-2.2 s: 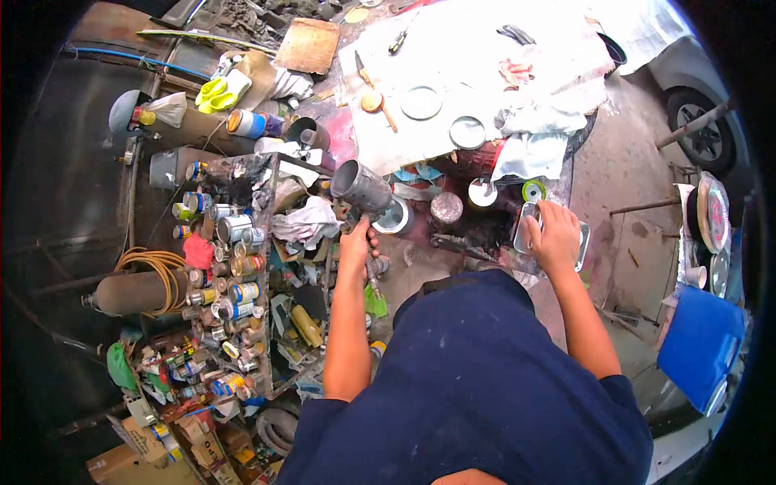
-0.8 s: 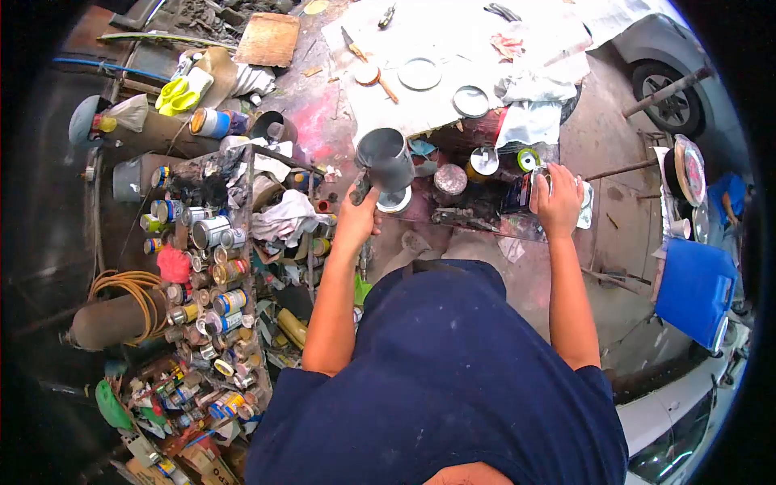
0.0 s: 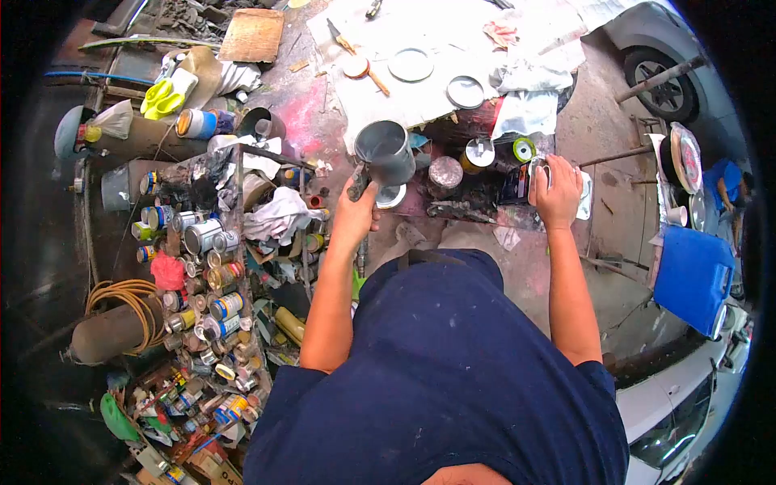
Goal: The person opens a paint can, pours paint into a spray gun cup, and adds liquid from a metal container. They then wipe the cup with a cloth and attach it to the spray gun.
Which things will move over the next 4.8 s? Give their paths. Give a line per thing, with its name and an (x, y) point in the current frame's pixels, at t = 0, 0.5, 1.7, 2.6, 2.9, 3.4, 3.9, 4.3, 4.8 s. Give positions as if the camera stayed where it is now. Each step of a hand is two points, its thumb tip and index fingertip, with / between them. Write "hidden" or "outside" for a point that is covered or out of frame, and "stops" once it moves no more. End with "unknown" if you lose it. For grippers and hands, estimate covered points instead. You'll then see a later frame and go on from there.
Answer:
spray gun with gray metal cup: (380, 162) (380, 168) (382, 171) (376, 172) (377, 173) (395, 194) (369, 179) (361, 170) (364, 171)
left hand: (376, 183)/(372, 183) (375, 188)/(372, 188) (376, 191)/(373, 193) (372, 192)/(367, 190) (372, 195)/(366, 189) (382, 212)/(364, 183) (376, 202)/(374, 204) (366, 192)/(370, 202) (367, 189)/(373, 209)
right hand: (541, 170)/(549, 158) (541, 171)/(549, 157) (541, 171)/(549, 158) (541, 171)/(550, 158) (542, 171)/(549, 157) (542, 171)/(549, 157) (543, 172)/(551, 160) (545, 174)/(553, 161) (531, 250)/(534, 223)

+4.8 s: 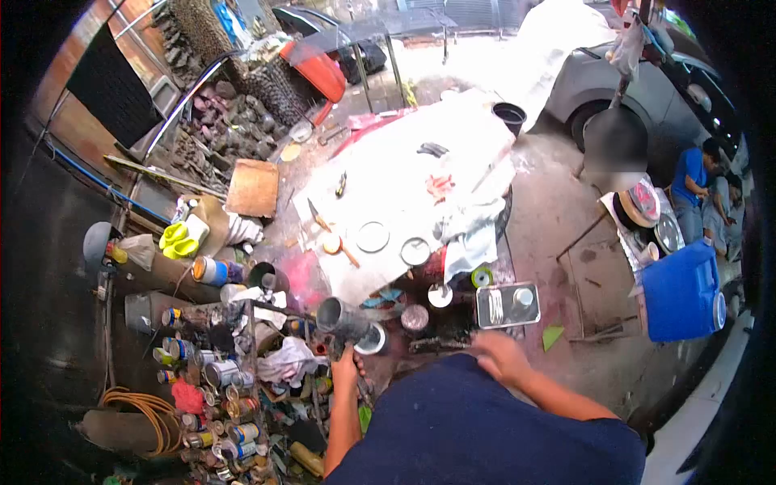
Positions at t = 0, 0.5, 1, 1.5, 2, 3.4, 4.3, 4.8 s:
right hand: (480, 363)/(479, 343) (509, 368)/(513, 371) (522, 371)/(507, 351) (503, 363)/(501, 348) (517, 368)/(502, 347) unknown

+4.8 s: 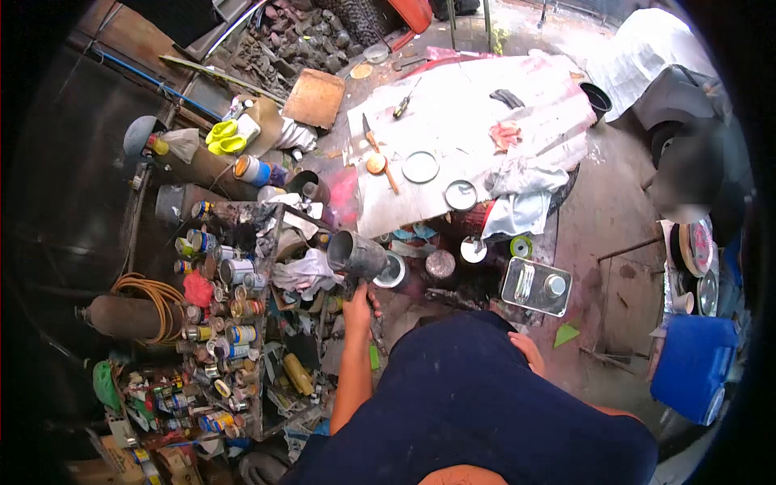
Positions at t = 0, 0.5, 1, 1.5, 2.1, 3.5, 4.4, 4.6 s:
spray gun with gray metal cup: (356, 263) (358, 263) (360, 260) (360, 256) (356, 250) (391, 277) (362, 254) (363, 251)
left hand: (364, 281)/(370, 286) (365, 281)/(371, 287) (365, 278)/(370, 283) (363, 273)/(368, 281) (358, 267)/(359, 277) (378, 290)/(371, 266) (363, 272)/(364, 282) (362, 270)/(364, 281)
right hand: (527, 363)/(510, 341) (529, 365)/(512, 341) (531, 367)/(514, 343) (526, 348)/(530, 320) (532, 233)/(540, 227) stops

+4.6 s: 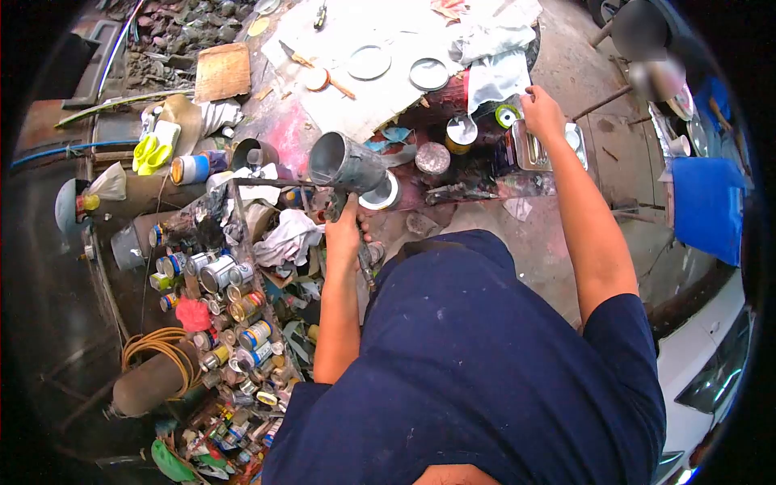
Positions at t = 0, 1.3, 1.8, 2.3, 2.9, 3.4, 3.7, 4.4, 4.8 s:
spray gun with gray metal cup: (343, 173) (343, 186) (345, 168) (339, 166) (335, 170) (339, 166) (341, 167) (353, 171) (357, 181)

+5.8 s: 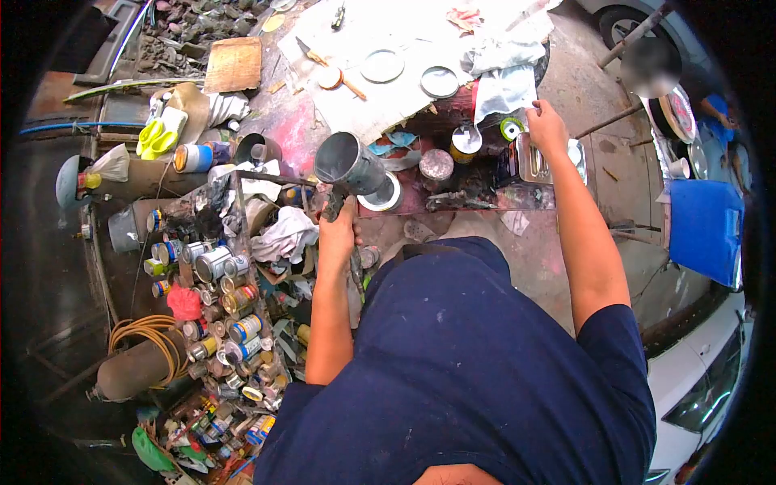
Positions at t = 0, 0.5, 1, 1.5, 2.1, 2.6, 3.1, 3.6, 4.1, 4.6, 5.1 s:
spray gun with gray metal cup: (347, 176) (347, 165) (356, 164) (362, 169) (365, 172) (363, 185) (357, 180) (355, 178) (380, 188) (389, 190) (358, 187)
left hand: (351, 198)/(352, 207) (353, 189)/(354, 199) (354, 191)/(346, 193) (371, 197)/(346, 194) (377, 199)/(359, 199) (378, 204)/(379, 211) (371, 198)/(378, 205) (370, 197)/(374, 205) (385, 209)/(361, 202) (390, 209)/(361, 195) (379, 203)/(374, 204)
right hand: (529, 108)/(536, 104) (530, 109)/(536, 104) (528, 109)/(533, 102) (521, 108)/(519, 101) (533, 105)/(527, 90) (569, 103)/(576, 52) (548, 117)/(541, 94) (525, 153)/(528, 128) stops

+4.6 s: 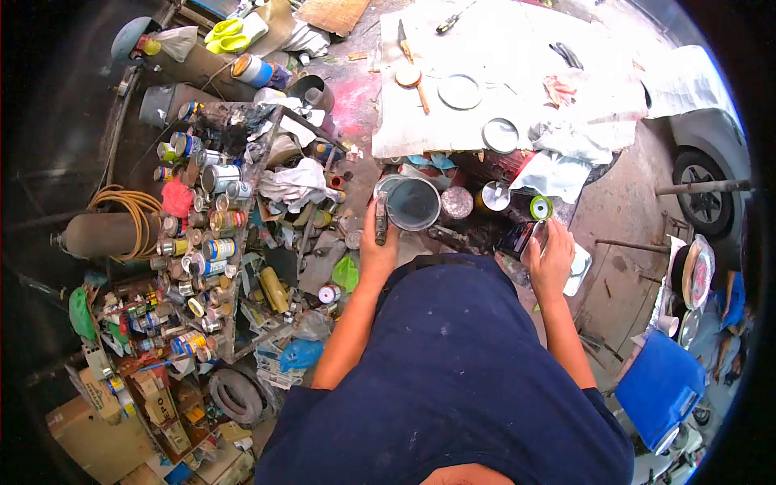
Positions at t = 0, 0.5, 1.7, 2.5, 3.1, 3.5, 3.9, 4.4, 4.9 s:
spray gun with gray metal cup: (403, 207) (378, 189) (374, 181) stops
left hand: (394, 224)/(377, 198) (388, 213)/(384, 212) (384, 210)/(385, 217) (385, 209)/(386, 215) (383, 208)/(384, 216) (384, 209)/(385, 214) (385, 209)/(385, 216) (379, 205)/(378, 211) (377, 206)/(374, 208)

